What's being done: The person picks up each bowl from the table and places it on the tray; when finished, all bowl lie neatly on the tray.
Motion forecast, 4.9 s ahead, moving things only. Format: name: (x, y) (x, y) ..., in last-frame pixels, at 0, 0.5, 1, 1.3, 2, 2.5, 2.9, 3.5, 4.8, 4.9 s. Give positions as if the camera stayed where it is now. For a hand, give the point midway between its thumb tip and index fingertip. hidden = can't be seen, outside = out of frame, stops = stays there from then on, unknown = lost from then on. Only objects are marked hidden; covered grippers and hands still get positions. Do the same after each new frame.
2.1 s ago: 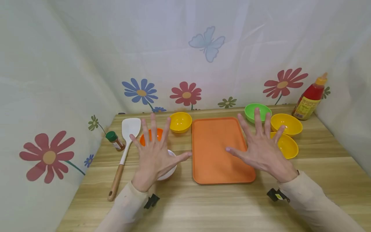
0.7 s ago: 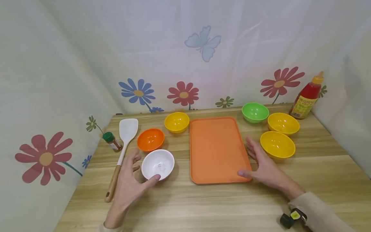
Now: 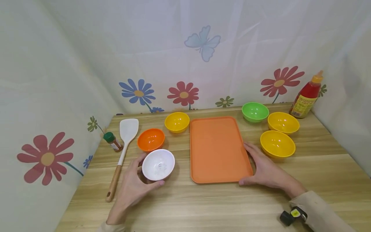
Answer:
white bowl: (158, 165) (158, 165) (160, 165) (163, 162) (176, 141) (186, 129) (195, 123) (209, 116) (227, 115) (227, 115)
left hand: (153, 166) (154, 166) (155, 165) (157, 163) (169, 143) (179, 132) (187, 124) (200, 116) (218, 115) (219, 116)

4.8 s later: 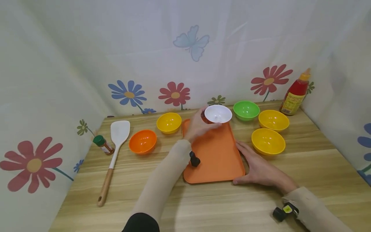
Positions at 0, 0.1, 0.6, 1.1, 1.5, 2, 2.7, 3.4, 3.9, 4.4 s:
left hand: (210, 115) (211, 115) (212, 117) (211, 116) (211, 111) (201, 108) (160, 117) (137, 131) (138, 137) (138, 140)

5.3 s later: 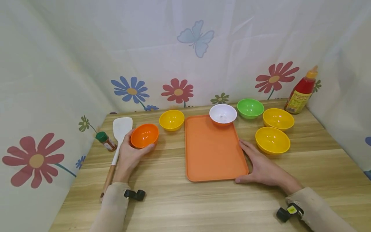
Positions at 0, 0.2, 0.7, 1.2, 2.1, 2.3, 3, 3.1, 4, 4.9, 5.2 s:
orange bowl: (145, 136) (147, 134) (156, 128) (175, 121) (194, 113) (197, 113) (197, 114) stops
left hand: (142, 135) (144, 133) (154, 127) (170, 120) (188, 112) (190, 113) (192, 114) (191, 114) (191, 116) (189, 117) (181, 113)

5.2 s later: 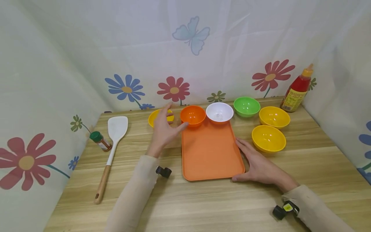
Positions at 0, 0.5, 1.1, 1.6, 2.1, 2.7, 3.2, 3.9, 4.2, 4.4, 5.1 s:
small yellow bowl: (160, 119) (160, 119) (160, 119) (160, 119) (161, 119) (161, 117) (165, 115) (180, 125) (186, 131) (188, 133) (192, 139)
left hand: (177, 112) (164, 109) (155, 112) (155, 117) (157, 120) (157, 117) (160, 115) (175, 125) (180, 131) (182, 133) (186, 138)

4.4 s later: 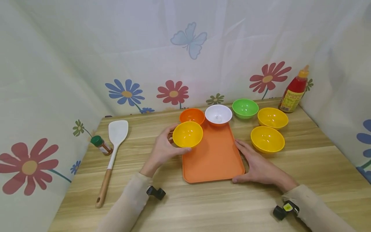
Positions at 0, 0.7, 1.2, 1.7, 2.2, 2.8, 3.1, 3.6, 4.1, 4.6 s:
left hand: (182, 135) (186, 140) (186, 140) (180, 138) (177, 150) (182, 164) (184, 165) unknown

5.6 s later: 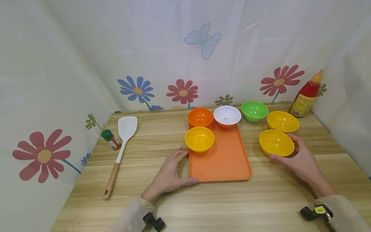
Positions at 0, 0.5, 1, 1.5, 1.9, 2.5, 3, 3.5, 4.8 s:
yellow bowl: (277, 143) (274, 143) (266, 140) (251, 137) (241, 136) (233, 137) stops
right hand: (274, 142) (271, 142) (263, 139) (248, 136) (239, 135) (231, 137) (230, 136) (231, 135) (269, 109)

